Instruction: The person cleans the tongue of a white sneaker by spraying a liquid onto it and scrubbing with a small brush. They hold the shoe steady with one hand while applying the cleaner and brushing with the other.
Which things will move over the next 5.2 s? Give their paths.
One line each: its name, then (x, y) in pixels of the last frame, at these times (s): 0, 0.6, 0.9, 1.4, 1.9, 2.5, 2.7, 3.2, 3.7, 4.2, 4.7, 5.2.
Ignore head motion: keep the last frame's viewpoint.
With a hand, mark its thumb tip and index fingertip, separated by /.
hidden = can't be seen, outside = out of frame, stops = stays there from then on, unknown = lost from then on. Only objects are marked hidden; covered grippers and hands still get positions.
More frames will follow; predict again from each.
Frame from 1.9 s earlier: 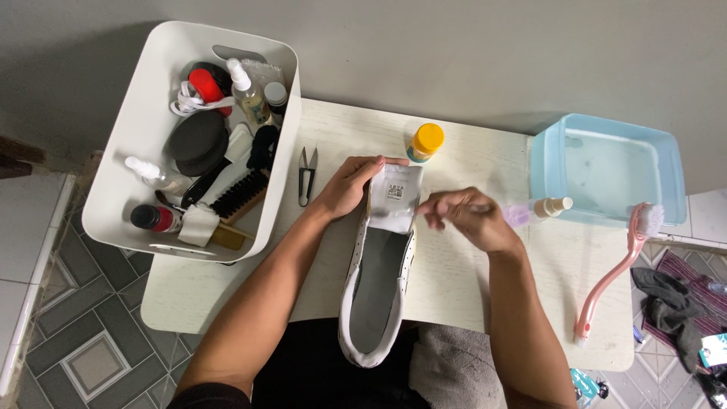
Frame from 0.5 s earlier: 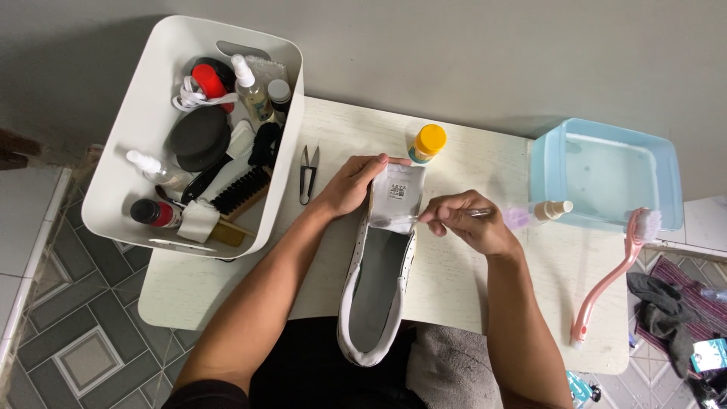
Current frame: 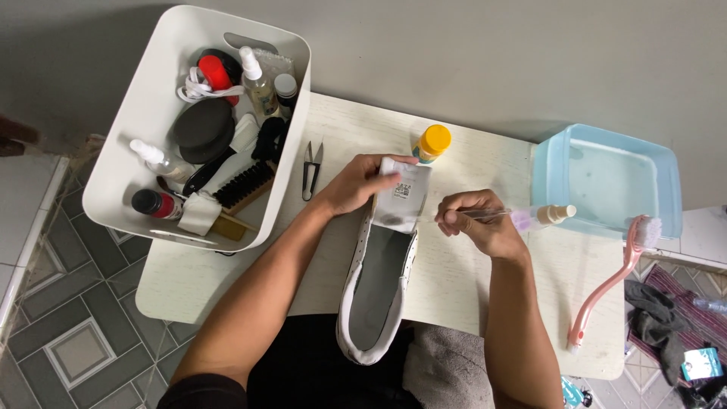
small clear-handled brush: (457, 216) (436, 196) (413, 188) (425, 189) (427, 194) (434, 192) (428, 191) (414, 189) (438, 187) (415, 190) (447, 169) (441, 203)
left hand: (398, 179)/(412, 165) (405, 185)/(418, 157) (405, 186)/(418, 157) (405, 185)/(419, 161) (403, 184)/(418, 160) (404, 183)/(419, 162) (404, 185)/(417, 164) (404, 186)/(417, 164) (403, 187)/(417, 163) (409, 187)/(421, 163) (399, 173)/(412, 162) (403, 162)/(411, 180)
right hand: (444, 217)/(441, 226) (438, 189)/(427, 194) (407, 187)/(401, 196) (416, 189)/(408, 202) (423, 188)/(413, 203) (431, 185)/(423, 202) (428, 181)/(419, 200) (411, 183)/(399, 193) (437, 181)/(427, 196) (411, 186)/(396, 195) (453, 160)/(447, 168) (445, 197)/(441, 205)

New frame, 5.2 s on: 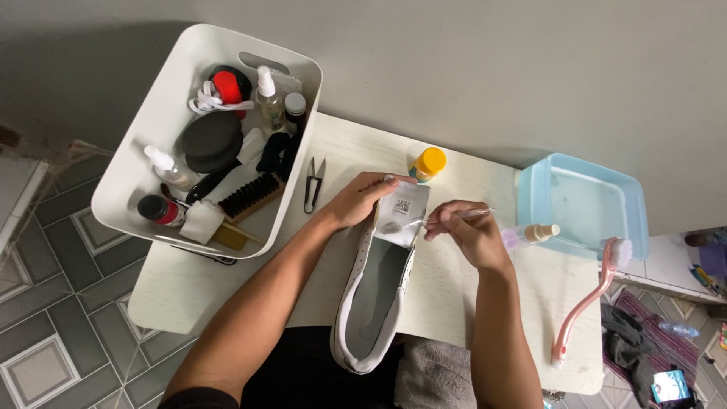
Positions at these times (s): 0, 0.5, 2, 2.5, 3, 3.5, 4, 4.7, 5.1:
small clear-handled brush: (437, 219) (440, 218) (429, 217) (427, 223) (420, 217) (432, 210) (437, 212) (445, 214) (462, 203)
left hand: (407, 178)/(412, 196) (404, 173)/(414, 197) (399, 176)/(412, 199) (400, 176)/(401, 208) (406, 170)/(395, 205) (405, 175)/(391, 205) (400, 177)/(386, 206) (406, 184)/(396, 206) (409, 184)/(394, 203)
right hand: (441, 214)/(437, 221) (446, 212)/(441, 218) (434, 209)/(426, 220) (423, 220)/(418, 228) (422, 209)/(414, 216) (434, 201)/(424, 206) (437, 206)/(432, 217) (452, 201)/(440, 218) (472, 189)/(458, 203)

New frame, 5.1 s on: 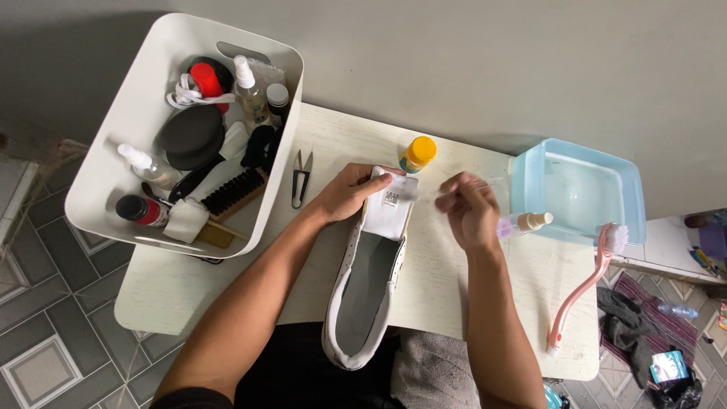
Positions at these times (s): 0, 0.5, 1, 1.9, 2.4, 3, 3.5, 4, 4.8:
small clear-handled brush: (453, 192) (446, 193) (452, 188) (438, 194) (438, 195) (442, 191) (444, 189) (445, 190) (422, 200)
left hand: (396, 174)/(381, 195) (396, 167)/(404, 185) (388, 169)/(391, 190) (393, 165)/(376, 192) (387, 165)/(374, 192) (390, 162)/(373, 194) (399, 159)/(381, 196) (401, 161)/(381, 198) (396, 161)/(389, 199)
right hand: (463, 178)/(448, 193) (458, 177)/(444, 194) (463, 174)/(446, 185) (450, 180)/(434, 195) (450, 180)/(435, 196) (461, 174)/(447, 187) (460, 172)/(443, 187) (460, 173)/(442, 186) (426, 192)/(418, 208)

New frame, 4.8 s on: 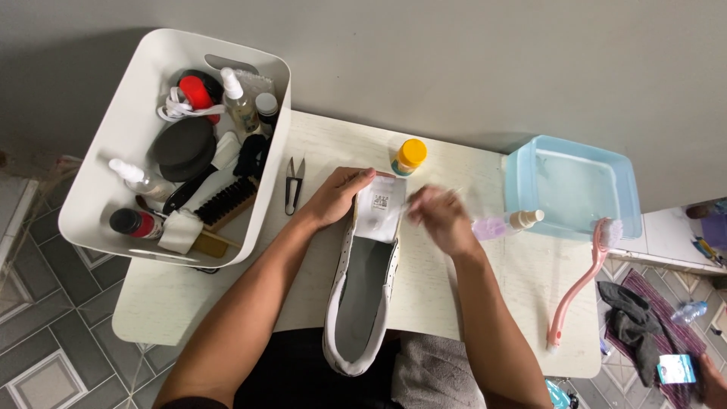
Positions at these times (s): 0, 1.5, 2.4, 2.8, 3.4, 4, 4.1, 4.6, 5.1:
small clear-handled brush: (417, 202) (406, 206) (410, 198) (426, 188) (429, 203) (440, 195) (427, 210) (427, 206) (424, 203)
left hand: (386, 164)/(381, 203) (385, 162)/(383, 202) (372, 161)/(375, 181) (373, 166)/(373, 182) (369, 163)/(370, 196) (377, 165)/(378, 186) stops
right hand: (420, 194)/(412, 210) (408, 197)/(399, 206) (414, 191)/(406, 202) (434, 178)/(420, 185) (435, 187)/(420, 202) (452, 178)/(438, 200) (439, 190)/(428, 215) (443, 186)/(430, 209) (440, 183)/(426, 206)

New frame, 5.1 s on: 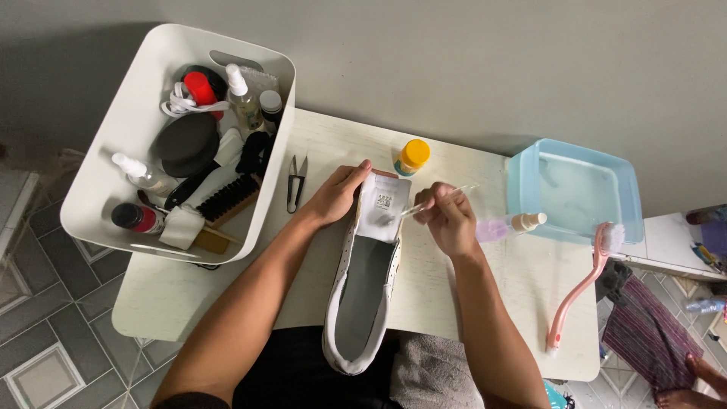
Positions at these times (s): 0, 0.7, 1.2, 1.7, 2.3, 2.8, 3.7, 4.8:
small clear-handled brush: (425, 204) (414, 206) (416, 205) (413, 204) (422, 190) (426, 186) (405, 201) (429, 187)
left hand: (376, 166)/(375, 186) (385, 157)/(382, 201) (385, 159)/(382, 202) (393, 159)/(393, 184) (382, 163)/(382, 193) (386, 162)/(384, 200) (380, 159)/(374, 199) (376, 163)/(368, 199)
right hand: (441, 185)/(427, 207) (429, 191)/(414, 211) (423, 189)/(411, 208) (419, 193)/(406, 211) (431, 178)/(413, 184) (437, 177)/(421, 178) (409, 193)/(401, 201) (432, 176)/(419, 181)

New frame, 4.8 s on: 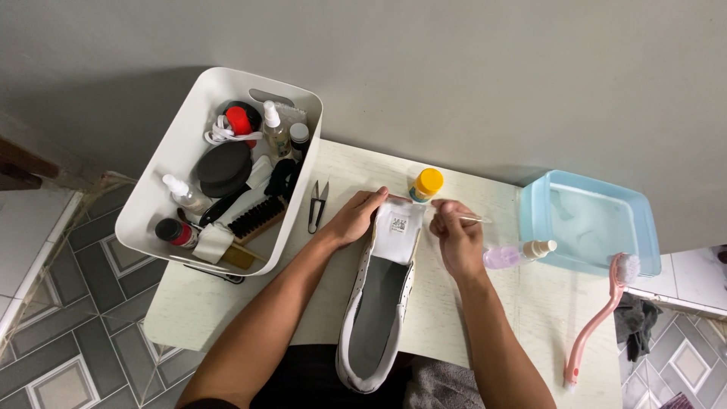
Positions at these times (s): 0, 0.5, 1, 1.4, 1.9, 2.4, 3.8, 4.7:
small clear-handled brush: (443, 214) (440, 215) (445, 220) (450, 222) (433, 229) (442, 235) (445, 230) (456, 224)
left hand: (393, 190)/(385, 223) (391, 191)/(385, 222) (386, 192)/(384, 218) (389, 192)/(389, 218) (400, 190)/(402, 216) (398, 189)/(393, 225) (398, 187)/(386, 226) (395, 193)/(393, 215)
right hand: (445, 203)/(433, 207) (443, 207)/(433, 214) (449, 206)/(434, 216) (458, 205)/(445, 216) (444, 214)/(429, 234) (449, 220)/(436, 240) (454, 213)/(443, 234) (468, 204)/(455, 223)

